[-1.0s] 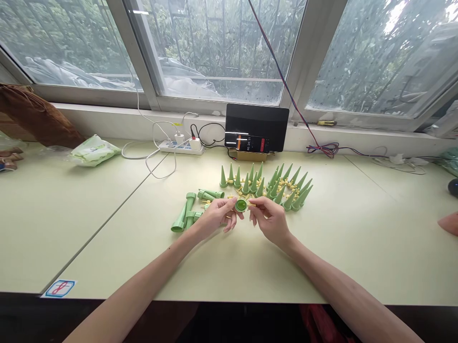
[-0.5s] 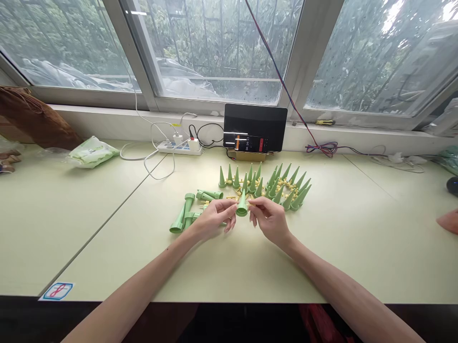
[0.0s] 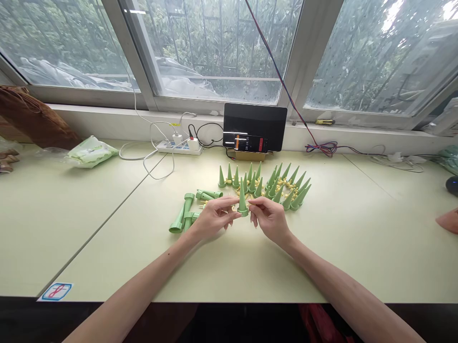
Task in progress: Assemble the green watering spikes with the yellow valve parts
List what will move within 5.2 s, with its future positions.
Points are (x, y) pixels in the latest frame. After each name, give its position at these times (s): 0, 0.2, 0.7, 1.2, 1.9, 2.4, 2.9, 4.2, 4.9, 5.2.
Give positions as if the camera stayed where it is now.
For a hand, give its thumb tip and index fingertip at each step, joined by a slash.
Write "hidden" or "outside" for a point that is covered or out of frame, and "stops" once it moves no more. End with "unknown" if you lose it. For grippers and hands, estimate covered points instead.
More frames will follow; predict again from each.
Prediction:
left hand: (243, 214)/(246, 203) (240, 212)/(246, 203) (239, 202)/(239, 201) (241, 204)/(237, 221) (246, 215)/(241, 210) (244, 214)/(239, 208) (241, 212)/(243, 205) (245, 208)/(245, 204) (240, 209)/(245, 194) (242, 210)/(249, 205)

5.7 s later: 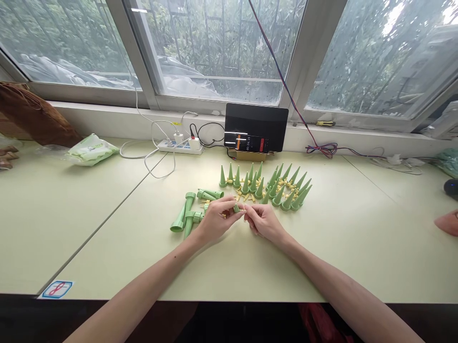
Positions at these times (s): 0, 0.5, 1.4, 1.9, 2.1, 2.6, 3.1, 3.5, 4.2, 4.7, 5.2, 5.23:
green watering spike: (237, 209) (236, 211) (245, 217) (244, 219) (244, 218) (240, 213) (235, 205) (236, 205) (237, 205) (240, 209) stops
yellow valve body: (244, 211) (243, 212) (250, 222) (251, 222) (251, 221) (248, 218) (245, 208) (247, 208) (247, 208) (249, 213) stops
small yellow valve plug: hidden hidden hidden (240, 192) (240, 190) (259, 205) (255, 205) (254, 207) (254, 208) (253, 212) stops
left hand: (246, 211)/(245, 214) (245, 212)/(241, 217) (249, 224)/(239, 227) (249, 224)/(240, 228) (247, 225)/(243, 227) (246, 218)/(243, 221) (241, 207)/(241, 210) (241, 208)/(242, 208) (242, 209)/(243, 208) (245, 213)/(245, 213) stops
right hand: (244, 205)/(248, 222) (244, 205)/(248, 224) (251, 201)/(246, 205) (243, 195)/(243, 200) (244, 195)/(244, 202) (263, 208)/(261, 209) (258, 209)/(256, 209) (257, 209)/(254, 210) (258, 210)/(254, 209) (254, 213)/(251, 213) (255, 211)/(254, 218) (255, 211)/(254, 218)

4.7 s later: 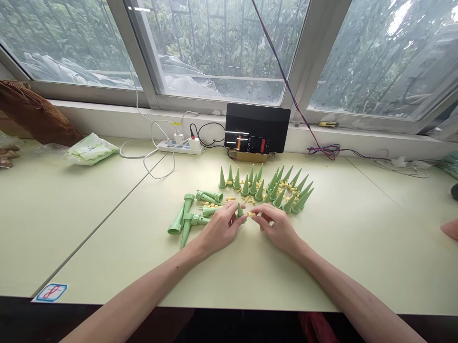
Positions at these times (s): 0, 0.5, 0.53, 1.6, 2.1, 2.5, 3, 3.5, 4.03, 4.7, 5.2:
right hand: (254, 216)/(251, 216) (255, 214)/(254, 221) (255, 214)/(254, 221) (252, 219)/(252, 219) (251, 220)/(251, 219) (251, 220)/(251, 219) (251, 220)/(252, 220) (251, 220)/(252, 222) (253, 217)/(256, 227) (253, 219)/(260, 230) (254, 215)/(258, 230)

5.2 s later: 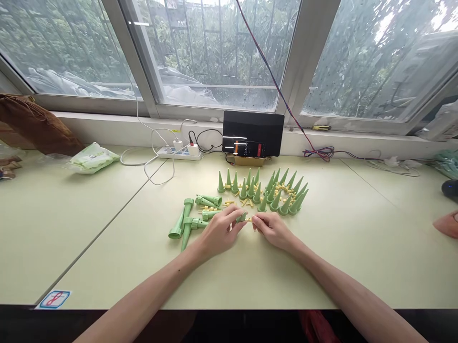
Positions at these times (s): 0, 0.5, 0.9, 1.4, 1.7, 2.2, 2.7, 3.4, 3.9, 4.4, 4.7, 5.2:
green watering spike: (241, 217) (241, 215) (217, 183) (229, 191) (228, 191) (226, 189) (223, 186) stops
yellow valve body: (248, 220) (248, 216) (222, 189) (233, 192) (233, 192) (231, 191) (230, 191) hidden hidden hidden hidden hidden
small yellow valve plug: (251, 220) (251, 216) (227, 188) (236, 191) (236, 191) (234, 190) (233, 190) hidden hidden hidden hidden hidden
green watering spike: (213, 200) (213, 200) (213, 200) hidden hidden hidden (212, 199) (222, 195) (238, 202) (236, 205) (226, 199) (226, 200)
left hand: (244, 223)/(246, 221) (241, 218)/(241, 220) (219, 186)/(216, 188) (231, 188)/(226, 192) (230, 189)/(225, 193) (227, 190)/(225, 193) (220, 200)/(218, 199) (227, 201)/(226, 196) (242, 216)/(243, 207) (238, 202)/(239, 204) (230, 194)/(228, 201) (230, 193)/(226, 201)
right hand: (252, 217)/(257, 232) (252, 212)/(258, 231) (251, 214)/(257, 232) (250, 215)/(255, 232) (250, 215)/(255, 232) (250, 216)/(254, 232) (249, 217)/(254, 233) (245, 207)/(243, 219) (246, 206)/(242, 206) (246, 207)/(239, 206) (244, 208)/(241, 207) (236, 223)/(225, 225)

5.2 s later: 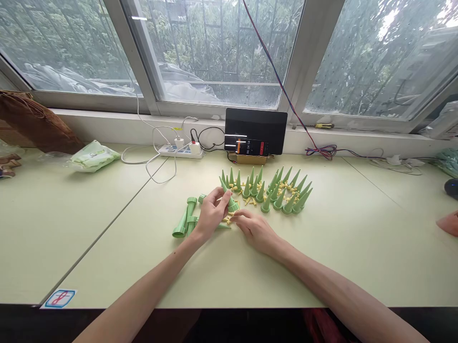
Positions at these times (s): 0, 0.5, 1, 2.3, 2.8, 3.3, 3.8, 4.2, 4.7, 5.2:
green watering spike: (230, 198) (231, 200) (232, 202) (237, 207) (237, 208) (235, 207) (238, 208) (241, 209) (236, 209) (235, 208)
yellow valve body: (232, 216) (234, 216) (239, 214) (246, 208) (246, 209) (246, 210) (246, 213) stops
left hand: (233, 191)/(229, 200) (235, 193)/(231, 201) (236, 193)/(231, 201) (242, 200)/(238, 208) (242, 203)/(236, 210) (242, 199)/(237, 207) (243, 206)/(236, 212) (242, 210)/(242, 211) (243, 204)/(234, 212) (242, 202)/(235, 210)
right hand: (239, 222)/(228, 223) (237, 226)/(232, 226) (243, 218)/(236, 218) (248, 210)/(250, 209) (248, 210)/(251, 212) (247, 211)/(241, 208) (246, 213)/(243, 216) (244, 214)/(244, 221) (244, 213)/(242, 214) (245, 215)/(241, 216)

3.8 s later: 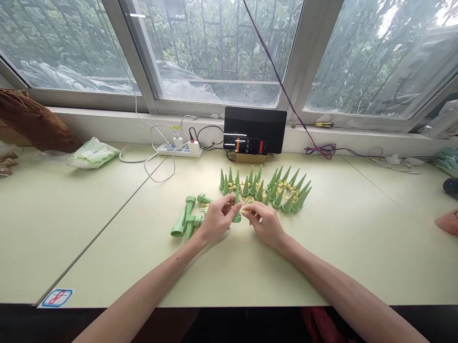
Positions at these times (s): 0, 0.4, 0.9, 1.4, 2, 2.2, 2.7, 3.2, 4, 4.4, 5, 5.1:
right hand: (245, 212)/(242, 215) (243, 213)/(243, 220) (243, 212)/(241, 213) (244, 214)/(240, 215) (241, 215)/(245, 223) (244, 214)/(248, 223) (243, 212)/(245, 210) (246, 214)/(242, 216) (242, 212)/(250, 224) (245, 213)/(241, 212) (242, 218)/(247, 222) (242, 217)/(248, 222)

